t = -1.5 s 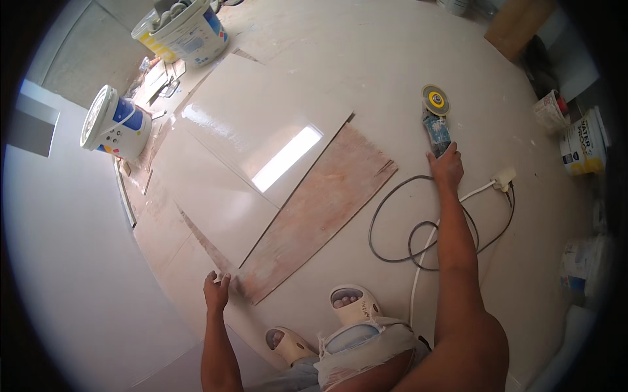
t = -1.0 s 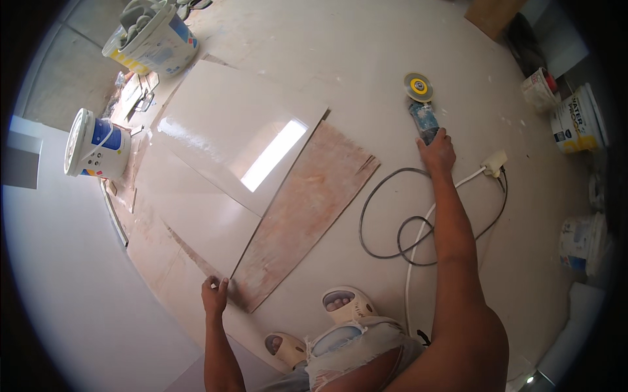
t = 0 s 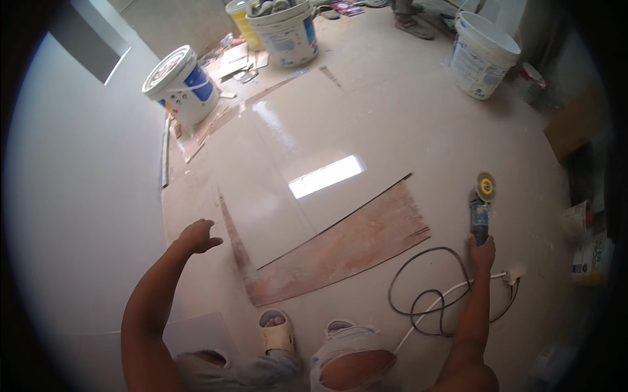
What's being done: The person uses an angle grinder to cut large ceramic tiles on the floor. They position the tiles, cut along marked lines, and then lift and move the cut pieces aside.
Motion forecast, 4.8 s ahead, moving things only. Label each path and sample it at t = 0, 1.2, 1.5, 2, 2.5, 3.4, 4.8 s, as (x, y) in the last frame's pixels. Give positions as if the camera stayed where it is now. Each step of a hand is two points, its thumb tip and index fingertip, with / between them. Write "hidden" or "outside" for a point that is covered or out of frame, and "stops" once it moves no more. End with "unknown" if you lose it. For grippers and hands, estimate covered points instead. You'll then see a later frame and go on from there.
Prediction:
narrow glossy beige tile: (255, 191) (260, 203) (261, 203) (259, 197) (260, 198) (260, 201) (253, 191)
left hand: (219, 242)/(210, 224) (250, 256)/(243, 255) (250, 257)/(242, 254) (249, 258)/(242, 256) (245, 258)/(239, 256) (243, 262)/(236, 260) (268, 264)/(242, 248)
right hand: (469, 237)/(489, 237) (419, 390)/(426, 390) outside outside outside outside (306, 222)/(313, 215)

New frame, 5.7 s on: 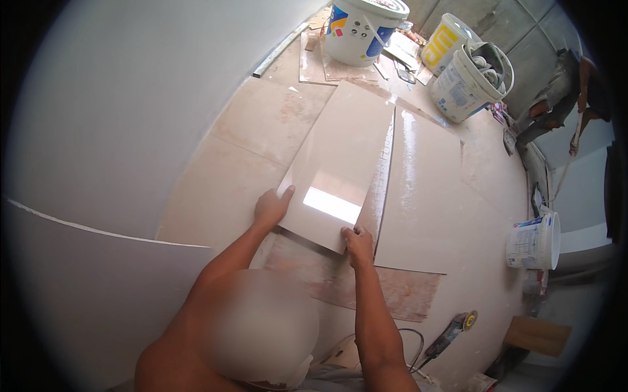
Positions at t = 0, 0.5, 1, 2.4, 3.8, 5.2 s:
narrow glossy beige tile: (339, 162) (302, 153) (278, 136) (270, 123) stops
wide glossy beige tile: (424, 188) (424, 188) (424, 188) (408, 195) (383, 197) (389, 179)
left hand: (293, 189)/(274, 196) (256, 185)/(242, 194) (226, 168)/(216, 182) (231, 190)/(225, 178) (320, 251)/(319, 264) (320, 178)/(309, 179)
right hand: (344, 231)/(345, 231) (314, 218)/(315, 217) (290, 192)/(287, 192) (438, 265)/(438, 266) (364, 279)/(362, 286) (423, 219)/(413, 217)

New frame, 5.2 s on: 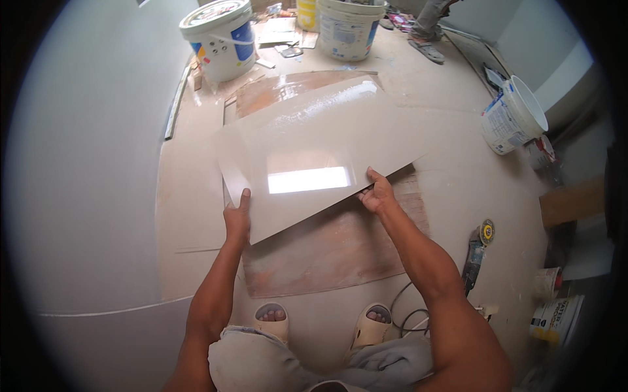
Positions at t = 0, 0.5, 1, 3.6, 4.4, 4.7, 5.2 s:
blue angle grinder with yellow disc: (477, 253) (477, 253) (477, 253) (289, 168) (290, 126) (294, 117) (295, 112)
wide glossy beige tile: (312, 152) (333, 154) (340, 149) stops
left hand: (246, 190)/(245, 195) (270, 168)/(260, 181) (264, 171)/(245, 169) (285, 231)/(279, 197) (264, 217)/(258, 190) stops
right hand: (369, 166)/(363, 169) (381, 171)/(373, 182) (391, 186)/(396, 205) (273, 198)/(294, 191) (276, 158)/(295, 149) (280, 144)/(298, 138) (282, 138)/(298, 134)

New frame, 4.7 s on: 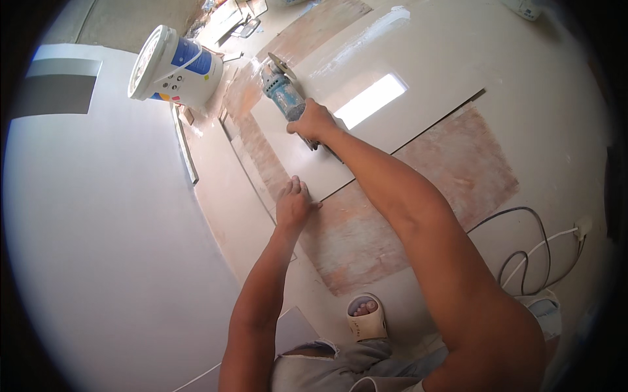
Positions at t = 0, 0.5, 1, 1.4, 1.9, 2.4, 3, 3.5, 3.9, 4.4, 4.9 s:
right hand: (290, 131)/(307, 110) (289, 122)/(305, 105) (288, 121)/(304, 104) (288, 121)/(304, 105) (288, 120)/(304, 105) (289, 122)/(303, 108) (290, 123)/(305, 109) (293, 128)/(308, 113) (296, 130)/(311, 116) (300, 133)/(315, 121) (301, 138)/(316, 121)

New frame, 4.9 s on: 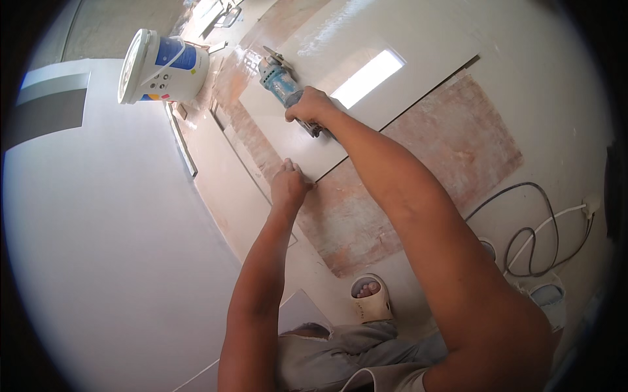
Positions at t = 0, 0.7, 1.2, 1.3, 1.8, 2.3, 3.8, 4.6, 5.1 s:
blue angle grinder with yellow disc: (281, 84) (284, 88) (287, 91) (287, 91) (293, 92) (289, 97) (299, 106) (304, 109) (304, 114)
right hand: (290, 120)/(305, 101) (293, 124)/(309, 105) (296, 128)/(312, 108) (297, 129)/(313, 109) (301, 130)/(316, 114) (300, 135)/(317, 111) (309, 145)/(326, 120) (315, 151)/(332, 124) (315, 154)/(332, 128)

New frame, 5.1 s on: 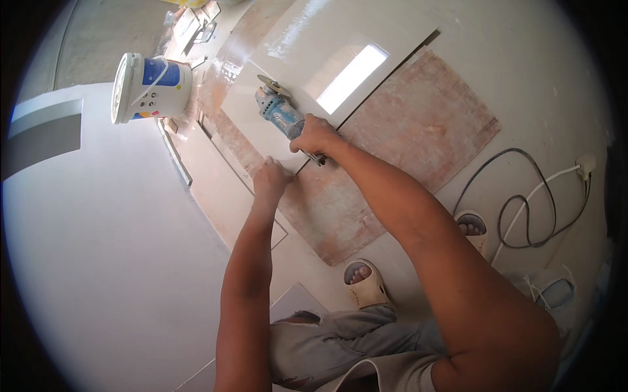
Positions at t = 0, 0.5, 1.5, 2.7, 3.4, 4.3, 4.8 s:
blue angle grinder with yellow disc: (281, 114) (285, 116) (293, 121) (287, 125) (292, 129) (298, 135) (300, 137)
right hand: (294, 149)/(309, 124) (299, 153)/(313, 127) (307, 157)/(320, 132) (301, 164)/(314, 139) (306, 168)/(319, 143) (311, 175)/(325, 147) (314, 177)/(328, 150)

